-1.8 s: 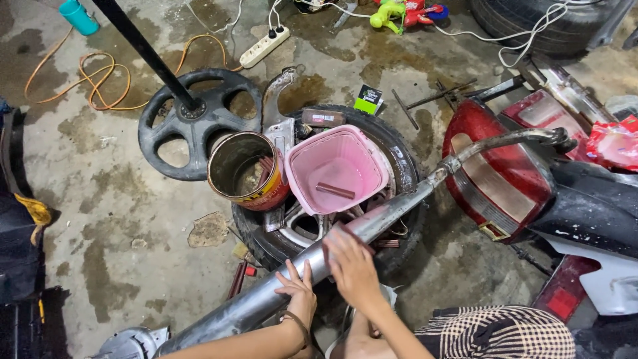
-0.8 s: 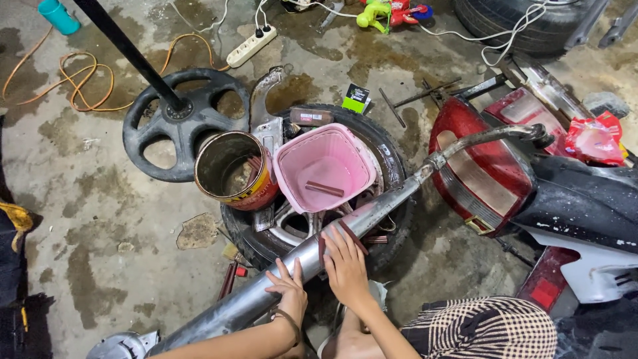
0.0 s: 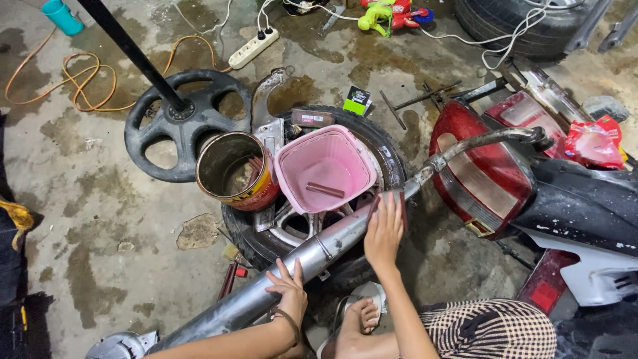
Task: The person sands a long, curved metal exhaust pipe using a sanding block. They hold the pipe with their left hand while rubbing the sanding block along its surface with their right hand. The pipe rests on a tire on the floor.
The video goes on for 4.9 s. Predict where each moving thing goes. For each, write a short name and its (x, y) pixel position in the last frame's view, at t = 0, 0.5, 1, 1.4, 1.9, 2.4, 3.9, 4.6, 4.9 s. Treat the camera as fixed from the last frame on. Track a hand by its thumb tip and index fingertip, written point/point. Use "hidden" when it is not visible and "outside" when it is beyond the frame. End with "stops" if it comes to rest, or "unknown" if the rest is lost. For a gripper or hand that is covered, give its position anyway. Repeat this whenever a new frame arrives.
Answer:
reddish-brown sandpaper sheet: (388, 208) (334, 246) (334, 245) (342, 238) (384, 206) (363, 220) (342, 238) (375, 211) (403, 196)
right hand: (377, 215)/(382, 195) (317, 263)/(315, 239) (317, 264)/(314, 240) (325, 254)/(323, 230) (371, 215)/(372, 196) (349, 228)/(351, 208) (328, 251)/(327, 228) (364, 220)/(365, 201) (391, 200)/(394, 184)

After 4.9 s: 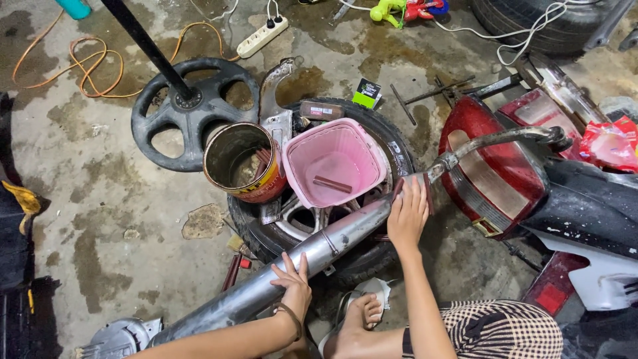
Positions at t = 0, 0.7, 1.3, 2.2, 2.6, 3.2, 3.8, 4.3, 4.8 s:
reddish-brown sandpaper sheet: (413, 192) (342, 244) (406, 190) (371, 218) (405, 197) (371, 215) (341, 243) (399, 198) (390, 202)
right hand: (401, 197)/(404, 180) (328, 260)/(327, 237) (393, 195)/(395, 181) (361, 232)/(354, 212) (391, 205)/(395, 185) (359, 229)/(354, 209) (333, 259)/(322, 238) (389, 205)/(388, 189) (383, 209)/(376, 199)

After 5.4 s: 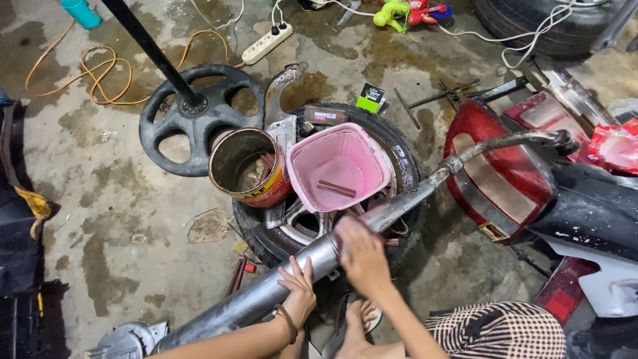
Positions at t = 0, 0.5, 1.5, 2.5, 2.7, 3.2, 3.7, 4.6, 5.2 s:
reddish-brown sandpaper sheet: (356, 232) (382, 212) (356, 235) (389, 208) (422, 194) (353, 240) (409, 203) (420, 193) (353, 232)
right hand: (347, 248)/(339, 224) (373, 221)/(371, 208) (345, 254)/(339, 227) (383, 220)/(376, 202) (408, 200)/(414, 179) (342, 259)/(337, 230) (395, 206)/(405, 187) (408, 199)/(412, 179) (344, 249)/(335, 227)

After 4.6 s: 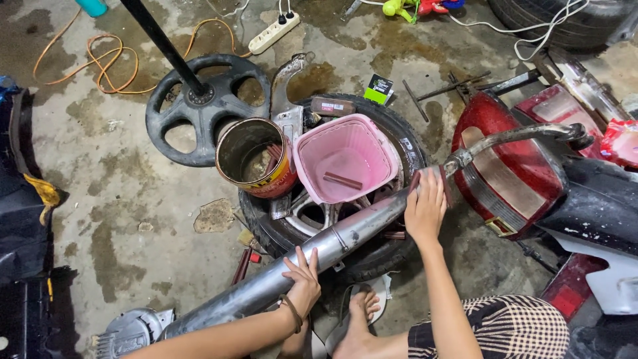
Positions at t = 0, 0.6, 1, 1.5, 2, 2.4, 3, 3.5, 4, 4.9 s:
reddish-brown sandpaper sheet: (429, 185) (359, 224) (428, 187) (376, 218) (401, 204) (399, 204) (360, 234) (403, 198) (372, 226) (361, 234)
right hand: (416, 192)/(421, 172) (350, 241)/(342, 218) (414, 197)/(416, 177) (364, 235)/(363, 207) (389, 216)/(394, 190) (386, 216)/(389, 192) (347, 250)/(348, 223) (388, 202)/(392, 186) (362, 242)/(357, 218) (348, 249)/(346, 222)

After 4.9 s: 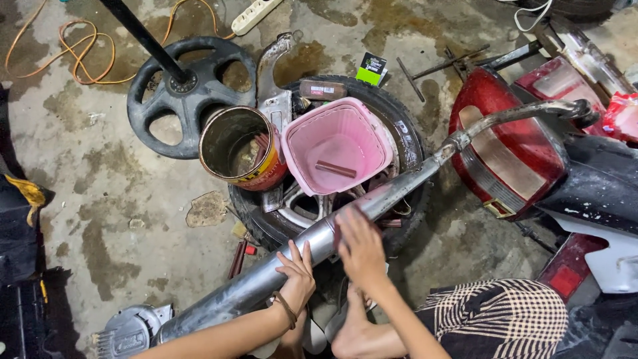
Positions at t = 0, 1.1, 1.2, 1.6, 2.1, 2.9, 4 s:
reddish-brown sandpaper sheet: (355, 223) (417, 177) (418, 176) (350, 227) (419, 178) (408, 180) (430, 171)
right hand: (342, 240)/(339, 212) (402, 184)/(408, 164) (405, 182)/(411, 162) (334, 245)/(335, 218) (402, 186)/(413, 163) (394, 191)/(392, 177) (428, 172)/(440, 150)

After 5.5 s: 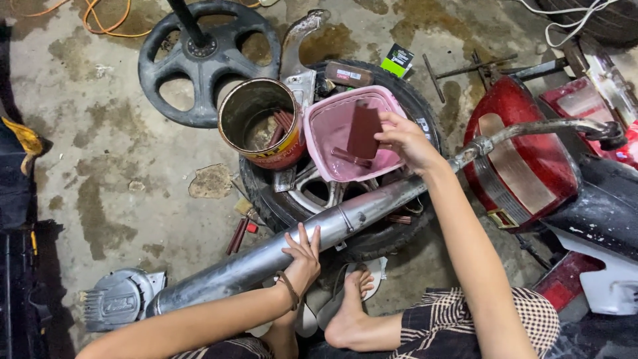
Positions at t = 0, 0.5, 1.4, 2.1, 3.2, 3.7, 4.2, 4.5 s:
reddish-brown sandpaper sheet: (364, 133) (394, 195) (380, 202) (370, 210) (369, 208) (373, 202) (409, 191) (378, 204)
right hand: (376, 139)/(371, 118) (403, 214)/(393, 204) (369, 218)/(369, 196) (355, 237)/(353, 201) (372, 239)/(351, 206) (367, 233)/(357, 204) (411, 221)/(388, 189) (387, 233)/(359, 208)

